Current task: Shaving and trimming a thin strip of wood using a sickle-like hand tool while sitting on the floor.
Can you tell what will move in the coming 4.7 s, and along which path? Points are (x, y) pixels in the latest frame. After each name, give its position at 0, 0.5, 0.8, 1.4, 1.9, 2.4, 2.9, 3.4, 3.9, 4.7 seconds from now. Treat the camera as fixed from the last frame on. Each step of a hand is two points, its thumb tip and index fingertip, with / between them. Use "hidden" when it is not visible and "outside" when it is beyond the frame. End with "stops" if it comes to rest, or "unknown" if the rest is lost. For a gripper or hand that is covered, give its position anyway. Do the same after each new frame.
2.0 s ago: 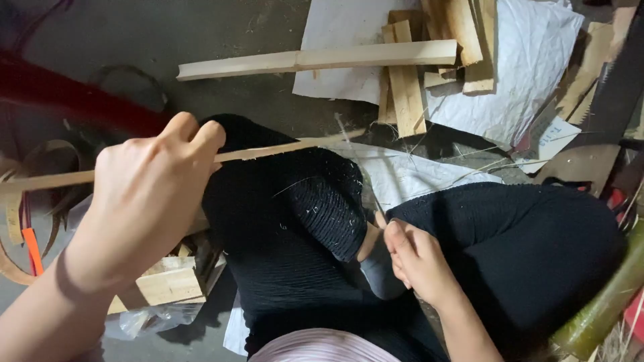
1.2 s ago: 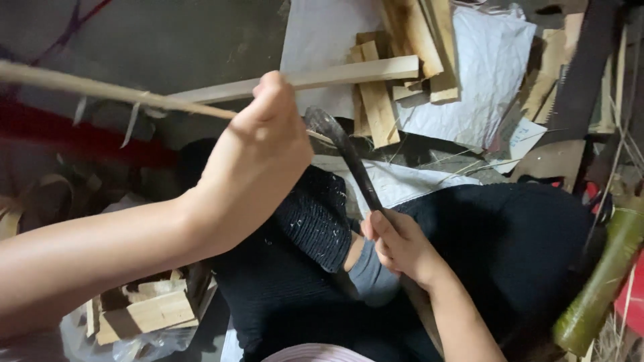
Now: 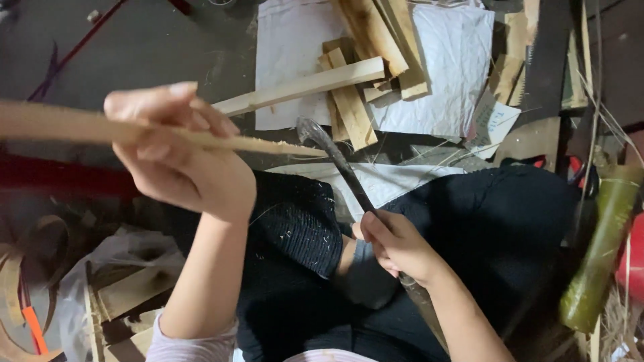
long thin wooden strip: (206, 140) (175, 125) (178, 155) (191, 194) (202, 188) (205, 182) (197, 181) (191, 187) (187, 191) (160, 174)
curved sickle with wooden handle: (366, 205) (356, 205) (335, 211) (301, 245) (304, 244) (304, 241) (297, 242) (297, 224) (295, 249) (357, 206)
left hand: (143, 155)/(180, 94) (43, 143)/(109, 116) (27, 212)/(100, 170) (67, 279)/(141, 241) (77, 283)/(136, 235) (82, 272)/(134, 235) (70, 270)/(123, 228) (56, 275)/(130, 232) (58, 263)/(112, 229) (13, 252)/(64, 182)
right hand: (367, 215)/(369, 242) (353, 213)/(357, 240) (335, 224)/(334, 247) (309, 250)/(314, 282) (312, 251)/(320, 285) (314, 254)/(325, 284) (313, 254)/(327, 278) (307, 229)/(323, 262) (311, 256)/(319, 292) (368, 204)/(366, 241)

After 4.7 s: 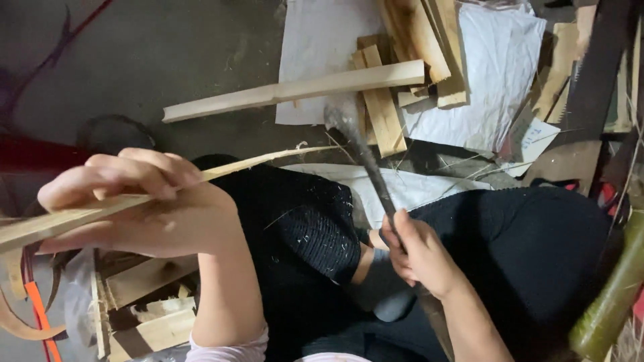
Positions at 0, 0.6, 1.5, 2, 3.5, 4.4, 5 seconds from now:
long thin wooden strip: (201, 177) (206, 166) (221, 165) (221, 157) (226, 157) (210, 165) (236, 161)
curved sickle with wooden handle: (389, 211) (348, 217) (320, 239) (318, 233) (320, 225) (331, 213) (338, 215)
left hand: (49, 261)/(102, 185) (85, 225)/(135, 179) (127, 206)/(153, 182) (124, 197)/(151, 164) (123, 191)/(148, 165) (124, 228)/(116, 156) (59, 249)/(120, 209)
right hand: (402, 211)/(396, 248) (356, 223)/(360, 258) (325, 243)/(334, 276) (328, 243)/(331, 271) (328, 234)/(330, 259) (334, 220)/(342, 253) (345, 230)/(346, 255)

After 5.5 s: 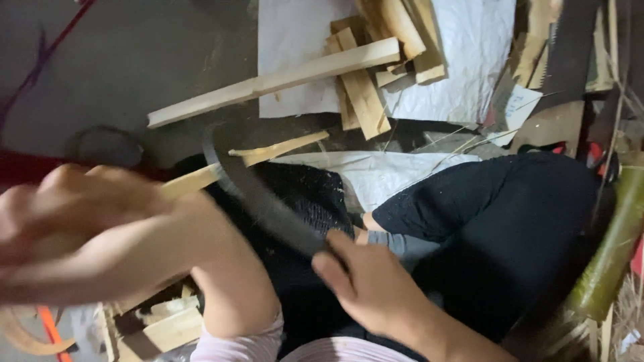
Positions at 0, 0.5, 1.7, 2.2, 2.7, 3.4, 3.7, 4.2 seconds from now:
long thin wooden strip: (176, 188) (185, 215) (182, 192) (171, 180) (161, 186) (165, 179) (158, 181) (163, 175)
curved sickle with wooden handle: (312, 243) (317, 250) (362, 198) (363, 205) (361, 207) (363, 211) (362, 213) (356, 216)
left hand: outside/(16, 216) (69, 311)/(67, 271) (155, 181)/(83, 175) (155, 174)/(124, 166) (137, 169)/(106, 181) (128, 170)/(84, 158) (108, 182)/(60, 162) (105, 178)/(78, 163)
right hand: (319, 261)/(331, 267) (332, 256)/(338, 257) (370, 199)/(374, 234) (373, 206)/(376, 241) (371, 210)/(374, 244) (375, 216)/(375, 251) (375, 220)/(374, 253) (366, 220)/(369, 254)

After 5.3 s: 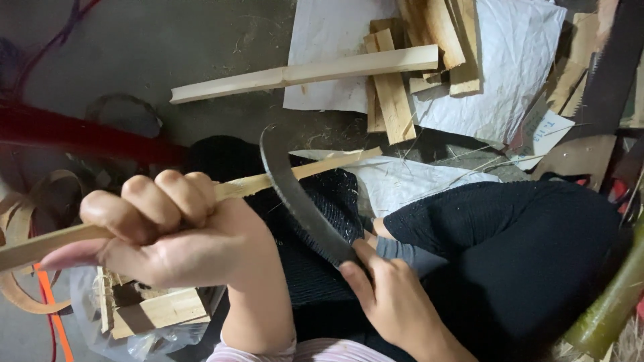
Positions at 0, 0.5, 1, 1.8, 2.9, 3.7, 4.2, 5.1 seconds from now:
long thin wooden strip: (221, 192) (227, 147) (212, 156) (217, 134) (240, 142) (234, 135) (239, 135) (230, 128)
curved sickle with wooden handle: (340, 251) (371, 212) (316, 204) (310, 223) (321, 222) (319, 234) (324, 226) (330, 200)
left hand: (60, 279)/(138, 242) (161, 177)/(208, 163) (169, 179)/(198, 166) (151, 141)/(159, 117) (167, 151)/(173, 147) (162, 141)/(167, 145) (157, 152)/(165, 149) (141, 148)/(157, 126)
right hand: (347, 262)/(347, 261) (379, 215)/(371, 246) (322, 223)/(322, 202) (319, 234)/(318, 220) (321, 238)/(324, 231) (327, 242)/(332, 234) (331, 233)/(337, 226) (330, 211)/(335, 212)

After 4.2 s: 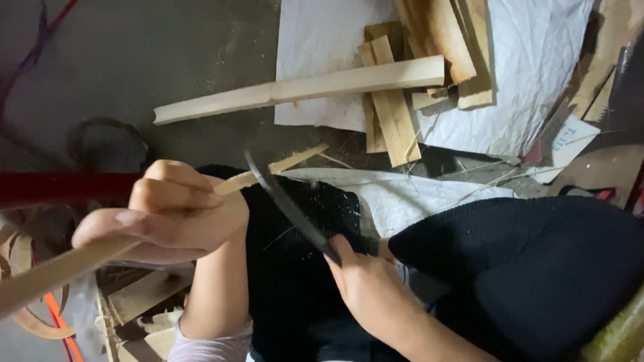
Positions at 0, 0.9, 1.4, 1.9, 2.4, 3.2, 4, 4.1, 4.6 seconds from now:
long thin wooden strip: (219, 189) (209, 178) (207, 179) (189, 256) (315, 229) (327, 200) (310, 213) (310, 216) (306, 226)
curved sickle with wooden handle: (324, 246) (329, 220) (347, 204) (427, 226) (437, 194) (393, 260) (435, 206) (461, 189) (569, 168)
left hand: (122, 227)/(132, 222) (105, 219)/(123, 188) (97, 208)/(118, 186) outside (266, 270)/(290, 258) (319, 220)/(319, 199) (293, 228)/(293, 217) (292, 227)/(292, 216) (283, 236)/(287, 225)
right hand: (331, 255)/(338, 246) (329, 233)/(335, 232) (347, 214)/(358, 204) (412, 239)/(385, 236) (418, 196)/(436, 229) (377, 271)/(389, 251) (438, 226)/(457, 226) (436, 229)/(454, 235) (575, 172)/(562, 204)

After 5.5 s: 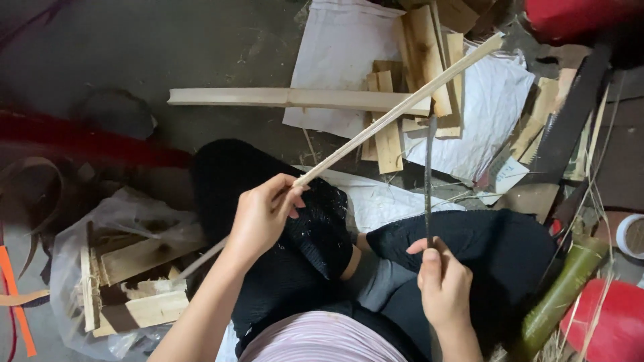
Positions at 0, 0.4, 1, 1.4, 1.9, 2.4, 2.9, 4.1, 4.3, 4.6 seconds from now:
long thin wooden strip: (312, 174) (298, 165) (251, 172) (194, 174) (249, 113) (292, 95) (301, 82) (320, 91) (267, 84) (272, 77)
curved sickle with wooden handle: (429, 229) (422, 231) (403, 233) (394, 232) (397, 235) (398, 230) (413, 212) (436, 229) (415, 198) (410, 206)
left hand: (302, 193)/(304, 191) (283, 185)/(282, 172) (232, 191)/(230, 177) (223, 171)/(224, 182) (290, 134)/(283, 145) (317, 121)/(306, 121) (327, 104)/(317, 115) (321, 113)/(338, 89) (284, 88)/(286, 75) (300, 88)/(288, 69)
right hand: (429, 249)/(411, 253) (422, 251)/(403, 250) (403, 249)/(388, 250) (397, 246)/(382, 248) (401, 248)/(383, 254) (397, 243)/(386, 251) (402, 216)/(421, 213) (325, 151)/(336, 125) (377, 196)/(398, 174) (396, 226)/(426, 197)

